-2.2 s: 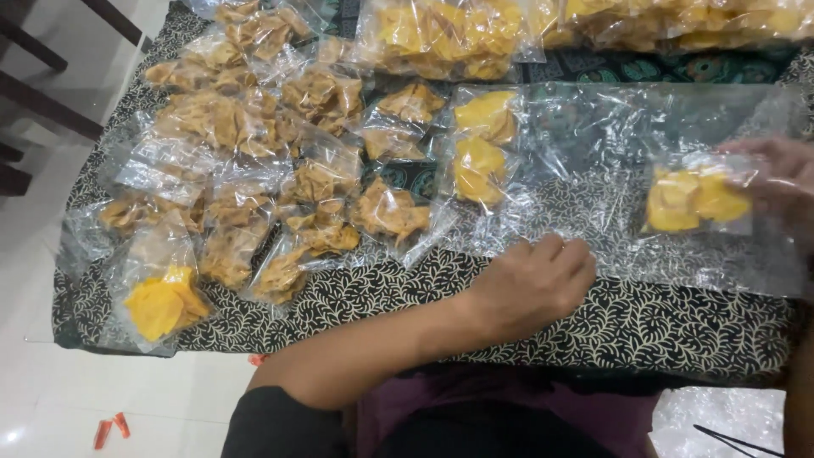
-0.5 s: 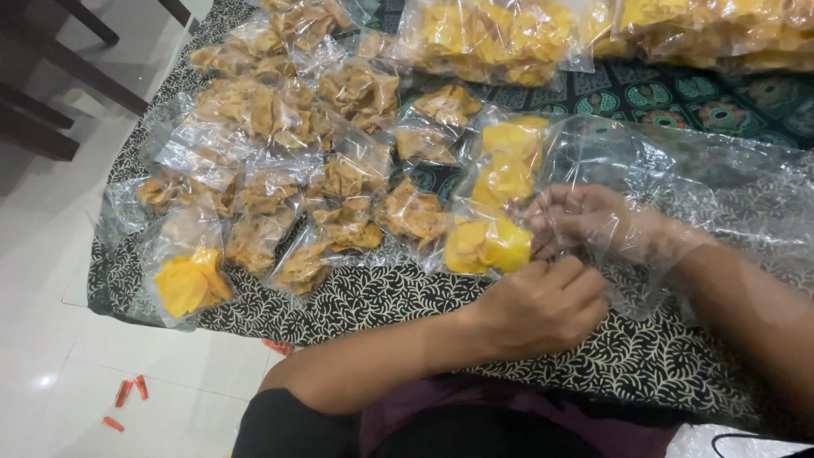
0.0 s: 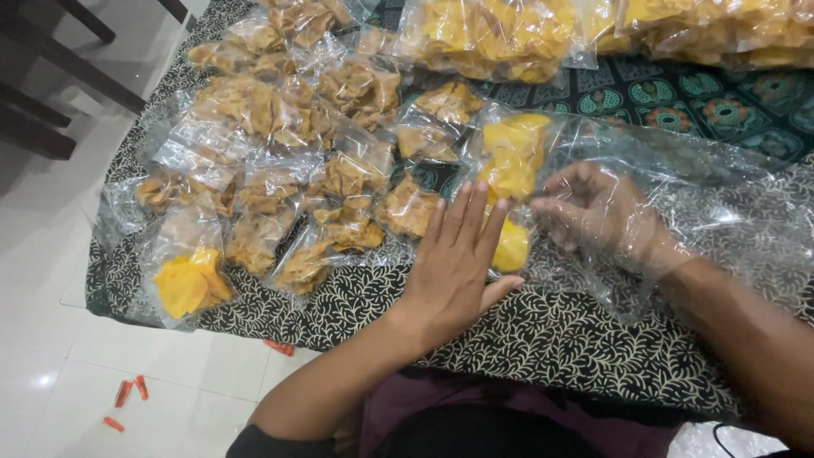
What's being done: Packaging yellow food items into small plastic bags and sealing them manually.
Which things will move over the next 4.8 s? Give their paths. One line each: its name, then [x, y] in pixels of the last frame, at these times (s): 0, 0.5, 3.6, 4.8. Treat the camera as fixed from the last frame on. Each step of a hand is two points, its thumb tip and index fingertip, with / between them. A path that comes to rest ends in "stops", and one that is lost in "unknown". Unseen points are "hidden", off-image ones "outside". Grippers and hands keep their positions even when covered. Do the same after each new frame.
small bag of yellow chips: [189, 276] [189, 276] [413, 204] [556, 216]
large clear plastic bag: [642, 210] [650, 213] [724, 211] [724, 211]
left hand: [525, 280]/[503, 198] [534, 288]/[512, 197] [399, 211]/[439, 149] [554, 183]/[553, 174]
right hand: [536, 208]/[543, 197] [553, 210]/[527, 179] [696, 126]/[679, 102] [575, 184]/[573, 180]

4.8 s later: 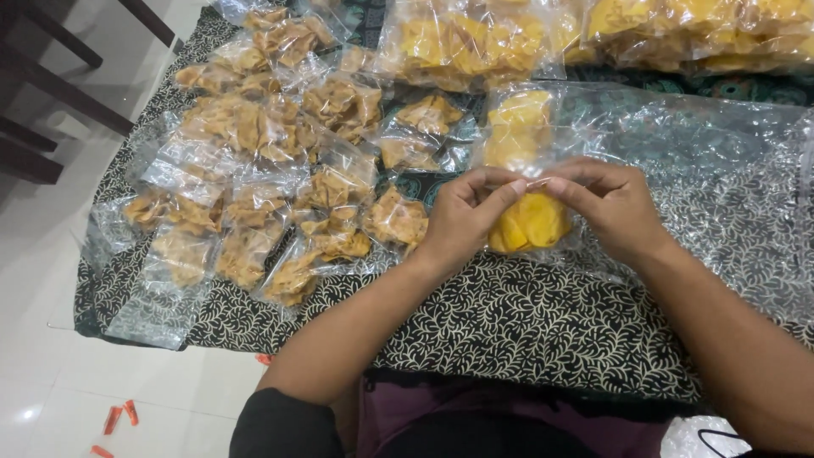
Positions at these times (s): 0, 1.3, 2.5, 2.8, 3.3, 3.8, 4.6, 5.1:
left hand: [526, 186]/[526, 177] [519, 180]/[517, 175] [511, 162]/[518, 149] [503, 162]/[515, 142] [498, 167]/[511, 157] [492, 162]/[504, 165] [501, 173]/[507, 156] [496, 180]/[505, 169]
right hand: [548, 186]/[546, 183] [542, 178]/[542, 167] [553, 158]/[550, 146] [560, 160]/[552, 144] [573, 164]/[563, 156] [577, 163]/[566, 162] [560, 183]/[555, 162] [564, 173]/[557, 167]

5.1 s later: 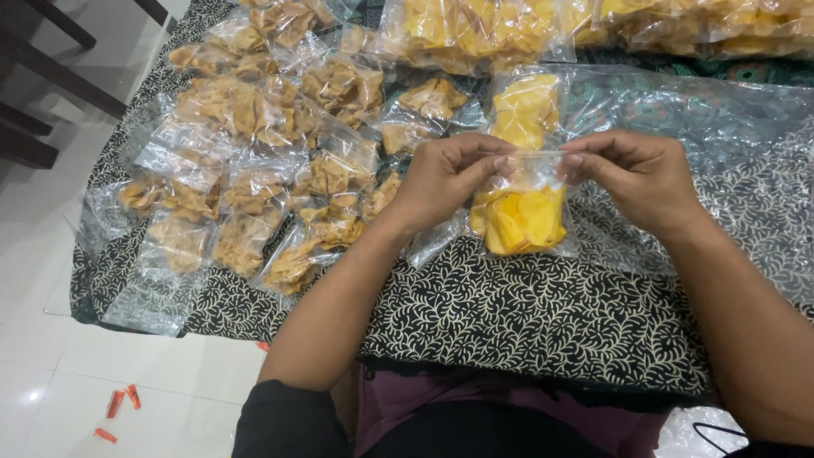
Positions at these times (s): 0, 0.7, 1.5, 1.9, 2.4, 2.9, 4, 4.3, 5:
small bag of yellow chips: [524, 212] [522, 204] [521, 198] [522, 198] [522, 194] [519, 191] [528, 159] [537, 165] [557, 174]
left hand: [503, 166]/[512, 154] [483, 163]/[509, 159] [502, 163]/[513, 140] [512, 190]/[521, 133] [510, 177]/[524, 149] [510, 172]/[520, 149] [563, 205]/[574, 198] [565, 224]/[581, 213] [573, 230]/[588, 230]
right hand: [572, 159]/[565, 153] [584, 157]/[567, 152] [572, 168]/[561, 149] [571, 164]/[565, 149] [579, 165]/[571, 145] [582, 173]/[573, 164] [571, 152]/[563, 186] [576, 149]/[576, 195] [596, 143]/[579, 191]

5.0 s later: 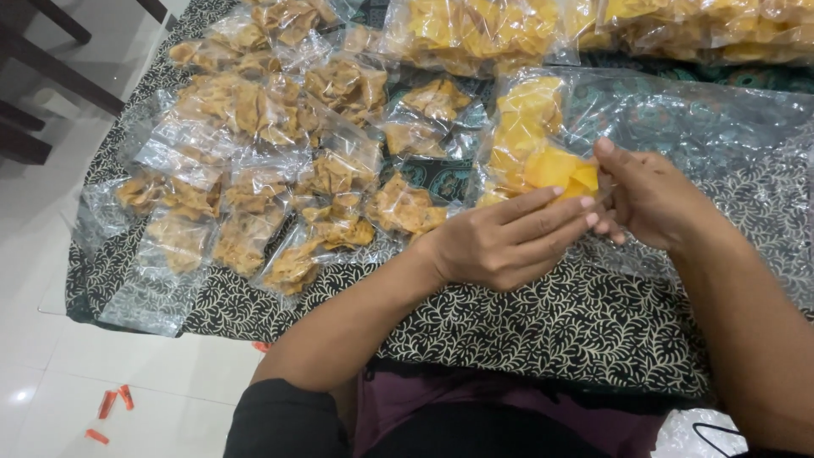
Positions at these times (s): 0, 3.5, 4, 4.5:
large clear plastic bag: [677, 172] [707, 156] [655, 175] [633, 183]
left hand: [575, 232]/[590, 233] [688, 146]/[690, 108] [654, 272]/[662, 221] [623, 251]/[602, 272]

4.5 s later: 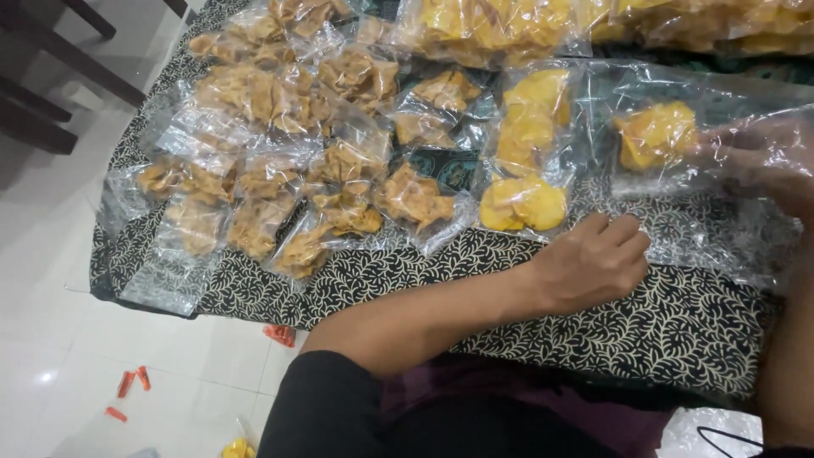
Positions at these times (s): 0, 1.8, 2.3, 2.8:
large clear plastic bag: [642, 172] hidden [637, 155] [634, 156]
small bag of brown chips: [216, 106] [216, 106] [238, 100] hidden
left hand: [633, 244]/[611, 265] [312, 305]/[317, 311] [225, 95]/[188, 85] unknown

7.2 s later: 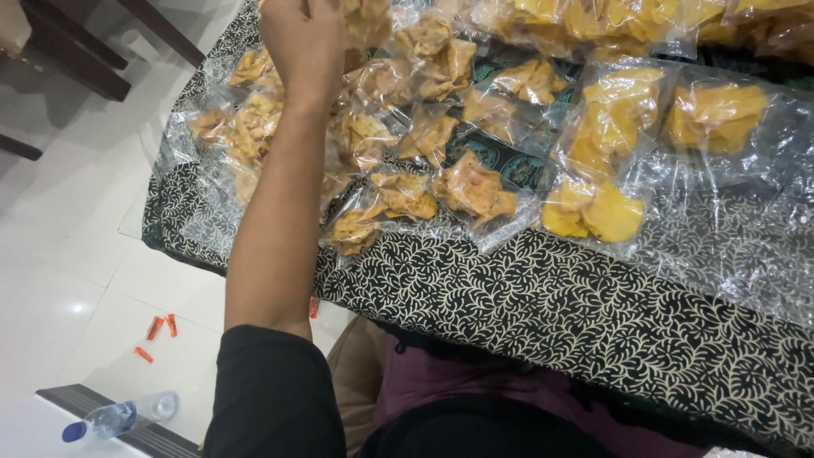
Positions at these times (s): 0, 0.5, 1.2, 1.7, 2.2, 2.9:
small bag of brown chips: [359, 25] [338, 30] [611, 253] [617, 231] [633, 224] [630, 207]
left hand: outside/[320, 26] outside [649, 196]/[653, 170] [630, 191]/[621, 187] [643, 206]/[626, 196] [630, 203]/[625, 183]

